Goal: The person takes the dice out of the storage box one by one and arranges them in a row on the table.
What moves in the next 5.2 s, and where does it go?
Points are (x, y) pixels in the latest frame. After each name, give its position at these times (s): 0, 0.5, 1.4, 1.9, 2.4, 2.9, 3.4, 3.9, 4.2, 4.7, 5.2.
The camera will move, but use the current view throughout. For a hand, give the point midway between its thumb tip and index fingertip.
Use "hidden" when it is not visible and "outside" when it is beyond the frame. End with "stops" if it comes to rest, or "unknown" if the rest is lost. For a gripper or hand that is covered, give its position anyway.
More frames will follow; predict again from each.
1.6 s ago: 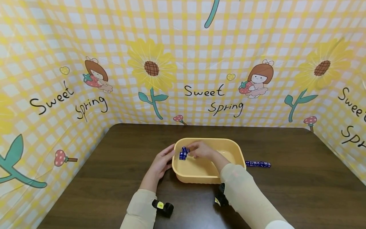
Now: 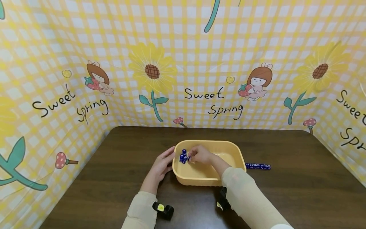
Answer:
blue die with white pips: (189, 158) (188, 154) (215, 137) (233, 135) (252, 137) (266, 146) (271, 156) (273, 164) stops
right hand: (184, 159) (183, 155) (207, 138) (225, 135) (245, 137) (259, 146) (264, 155) (265, 162) (265, 164) stops

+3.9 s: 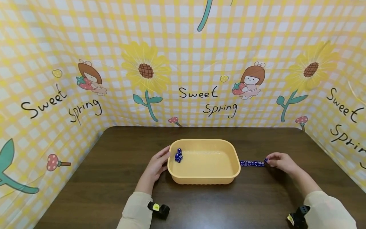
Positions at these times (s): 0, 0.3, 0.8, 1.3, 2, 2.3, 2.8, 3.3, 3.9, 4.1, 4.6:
right hand: (259, 159) (259, 161) (258, 162) (257, 162) (261, 157) (261, 151) (256, 141) (243, 131) (223, 129) (215, 131) (201, 134)

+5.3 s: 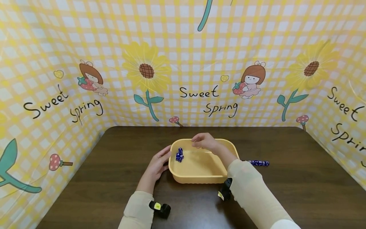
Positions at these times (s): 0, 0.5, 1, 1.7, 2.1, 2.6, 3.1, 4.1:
blue die with white pips: (182, 156) (182, 156) (182, 156) (182, 156) (182, 156) (182, 156) (183, 155) (190, 143)
right hand: (186, 143) (178, 149) (175, 153) (176, 156) (177, 157) (177, 158) (177, 156) (184, 143)

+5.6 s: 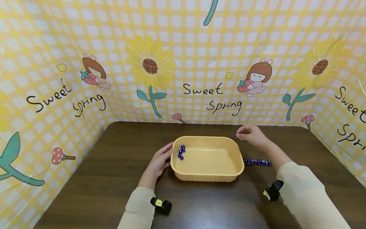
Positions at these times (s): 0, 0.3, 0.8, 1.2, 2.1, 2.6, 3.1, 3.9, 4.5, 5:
blue die with white pips: (237, 135) (246, 137) (263, 145) (271, 152) (274, 162) stops
right hand: (229, 134) (240, 137) (257, 144) (265, 151) (266, 160) (266, 161) (267, 159) (258, 137) (240, 128) (222, 125)

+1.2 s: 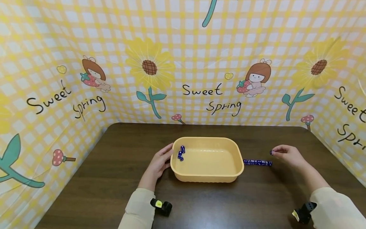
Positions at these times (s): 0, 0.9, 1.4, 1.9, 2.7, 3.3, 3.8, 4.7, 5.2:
blue die with white pips: (271, 153) (274, 163) stops
right hand: (264, 151) (266, 161) (265, 161) (267, 159) (257, 137) (239, 128) (222, 125) (192, 135) (181, 143)

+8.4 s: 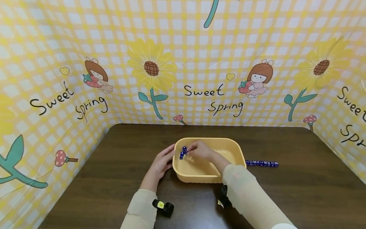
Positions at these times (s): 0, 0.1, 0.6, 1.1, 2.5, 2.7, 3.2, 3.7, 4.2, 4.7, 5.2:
blue die with white pips: (186, 153) (188, 152) (201, 144) (222, 138) (278, 152) (281, 156) (281, 161) (280, 163) stops
right hand: (182, 152) (183, 151) (195, 144) (215, 138) (271, 151) (273, 155) (274, 160) (272, 162) (272, 163) (272, 161) (276, 152)

